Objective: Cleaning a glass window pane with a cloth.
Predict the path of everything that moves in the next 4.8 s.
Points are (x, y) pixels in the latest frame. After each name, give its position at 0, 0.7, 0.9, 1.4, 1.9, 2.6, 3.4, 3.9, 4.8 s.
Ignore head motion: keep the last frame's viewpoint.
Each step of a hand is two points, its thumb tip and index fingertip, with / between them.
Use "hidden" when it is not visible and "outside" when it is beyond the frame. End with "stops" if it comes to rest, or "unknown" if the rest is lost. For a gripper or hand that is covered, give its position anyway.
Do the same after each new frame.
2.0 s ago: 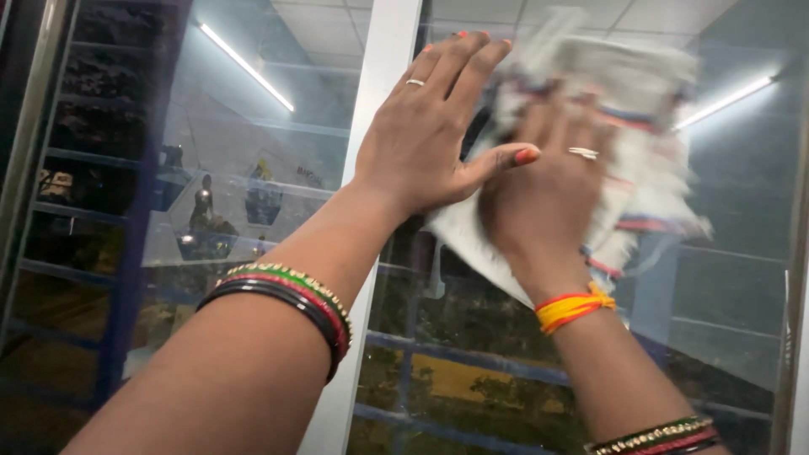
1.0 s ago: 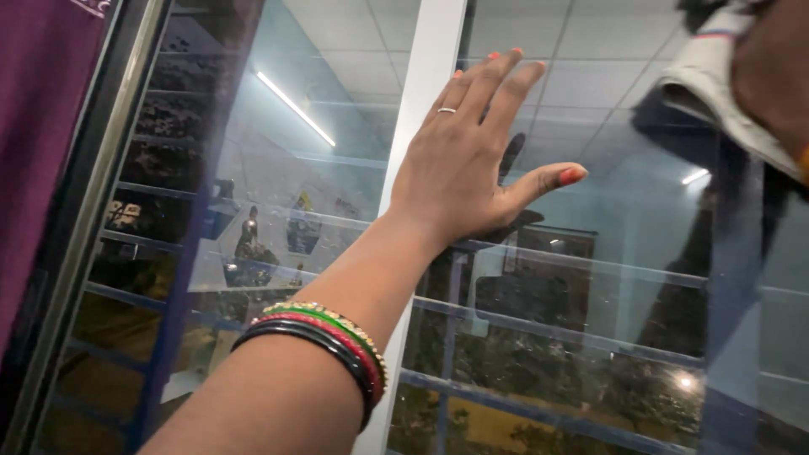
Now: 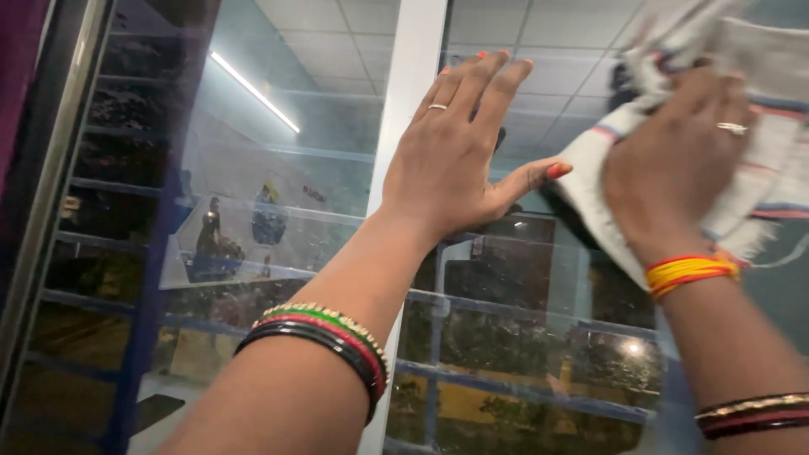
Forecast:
white cloth with red and blue stripes: (702, 145) (706, 203) (577, 220) (538, 248) (556, 279) (756, 342) outside outside outside
left hand: (560, 171)/(521, 60) (556, 176)/(513, 66) (560, 180)/(516, 67) (562, 183)/(527, 78) (554, 248)/(545, 158) (655, 334)/(720, 291) outside outside outside
right hand: (662, 128)/(688, 85) (658, 190)/(679, 144) (499, 220)/(495, 161) (442, 239)/(441, 196) (497, 270)/(479, 219) (645, 307)/(740, 301) outside outside outside

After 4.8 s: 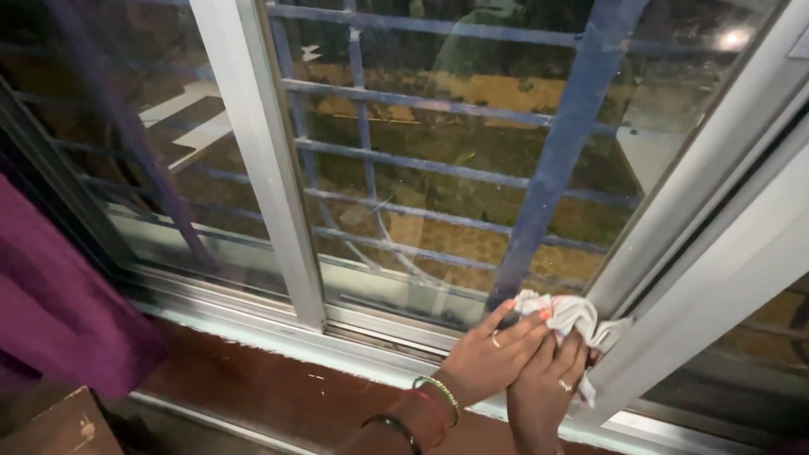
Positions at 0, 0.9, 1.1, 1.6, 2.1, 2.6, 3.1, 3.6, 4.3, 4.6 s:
white cloth with red and blue stripes: (562, 329) (434, 315) (540, 366) (499, 374) (488, 355) (368, 331) (516, 337) (328, 310) (295, 101) (340, 207)
left hand: (525, 355)/(546, 331) (423, 298)/(440, 265) (376, 320)/(396, 282) (365, 393)/(381, 345) (376, 385)/(365, 329) (354, 376)/(339, 329) (371, 356)/(356, 331) (279, 333)/(296, 313) (218, 162)/(214, 148) (251, 103)/(205, 66)
right hand: (527, 350)/(555, 329) (421, 342)/(418, 321) (538, 385)/(521, 371) (487, 390)/(489, 377) (482, 370)/(482, 349) (384, 356)/(374, 334) (541, 363)/(528, 331) (355, 322)/(337, 303) (251, 130)/(296, 98) (285, 232)/(309, 221)

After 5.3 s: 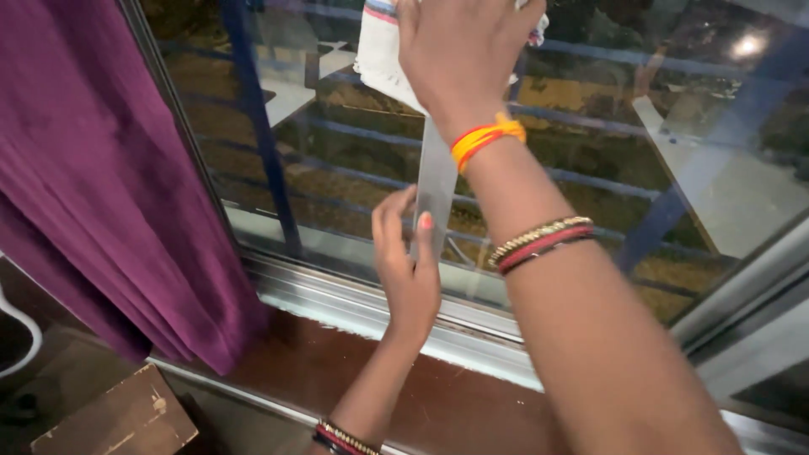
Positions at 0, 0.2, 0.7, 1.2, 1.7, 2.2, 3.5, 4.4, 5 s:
white cloth with red and blue stripes: (423, 44) (463, 44) (438, 225) (456, 72) (388, 154) (369, 183) outside outside outside
left hand: (424, 215)/(415, 189) (407, 232)/(397, 206) (424, 255)/(410, 235) (421, 135)/(401, 108) (381, 198)/(359, 176) (419, 173)/(385, 137) outside outside outside
right hand: (407, 4)/outside (416, 72)/(439, 14) (415, 245)/(421, 239) (423, 106)/(433, 76) (378, 191)/(362, 139) (466, 99)/(462, 57) (449, 134)/(469, 71) (448, 39)/outside (447, 30)/outside

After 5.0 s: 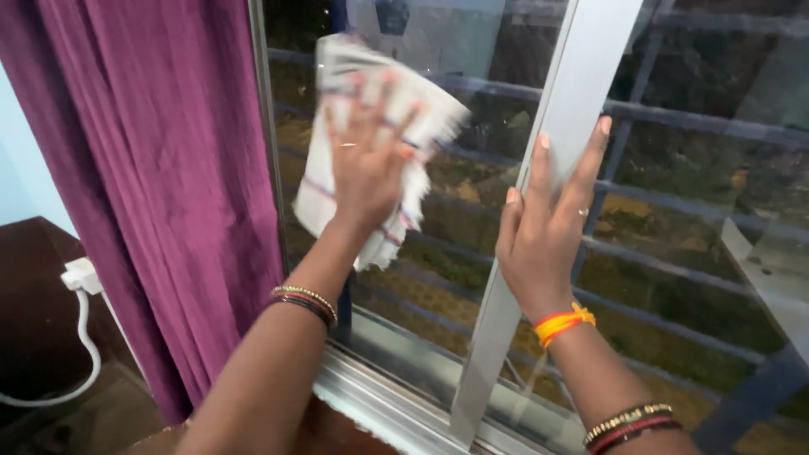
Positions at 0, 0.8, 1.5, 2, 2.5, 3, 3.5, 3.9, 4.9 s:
white cloth with red and blue stripes: (373, 145) (397, 274) (345, 314) (392, 265) (368, 369) (349, 244) (410, 230) (445, 320) (451, 362)
left hand: (419, 144)/(431, 106) (427, 262)/(397, 229) (317, 279)/(314, 292) (418, 280)/(400, 246) (385, 354)/(352, 332) (367, 230)/(339, 206) (452, 245)/(422, 204) (478, 347)/(483, 309) (499, 390)/(503, 367)
right hand: (521, 188)/(542, 135) (511, 203)/(495, 161) (464, 231)/(476, 173) (462, 240)/(471, 191) (468, 232)/(474, 184) (467, 234)/(473, 184) (467, 256)/(499, 192) (452, 260)/(469, 202) (510, 378)/(526, 330)

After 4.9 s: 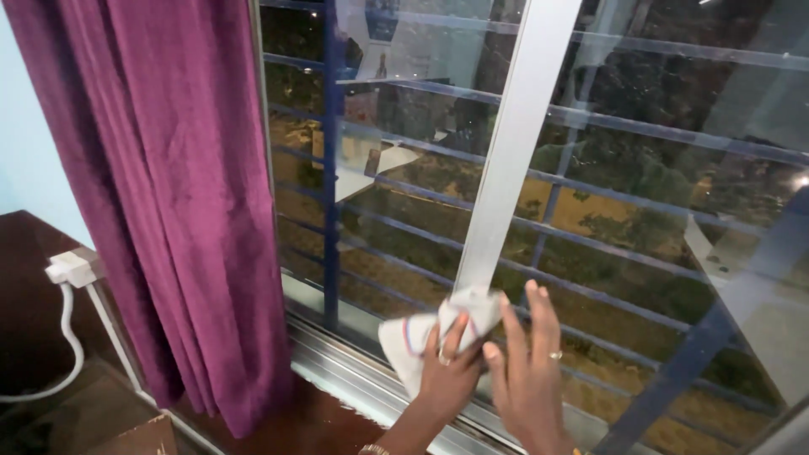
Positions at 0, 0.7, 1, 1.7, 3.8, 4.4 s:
white cloth with red and blue stripes: (440, 339) (487, 187) (459, 155) (502, 85) outside outside
purple curtain: (164, 196) (164, 196) (164, 196) (180, 139) (46, 144) (138, 109)
left hand: (483, 364)/(487, 342) (449, 187)/(432, 110) (339, 89)/(297, 9) outside (178, 26)/outside (231, 36)/outside
right hand: (491, 342)/(506, 301) (425, 222)/(474, 164) (399, 181)/(438, 129) (449, 97)/(502, 38) outside outside

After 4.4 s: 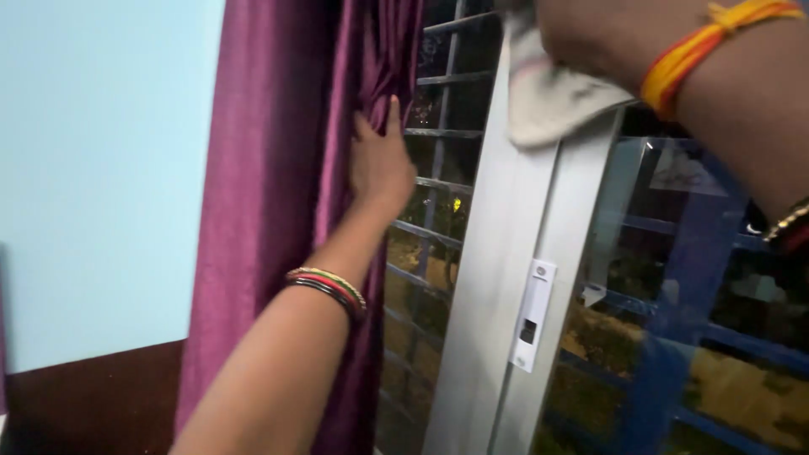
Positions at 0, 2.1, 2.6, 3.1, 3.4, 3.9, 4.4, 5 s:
white cloth with red and blue stripes: (556, 82) hidden hidden outside outside outside outside (543, 23)
purple curtain: (297, 209) (448, 174) stops

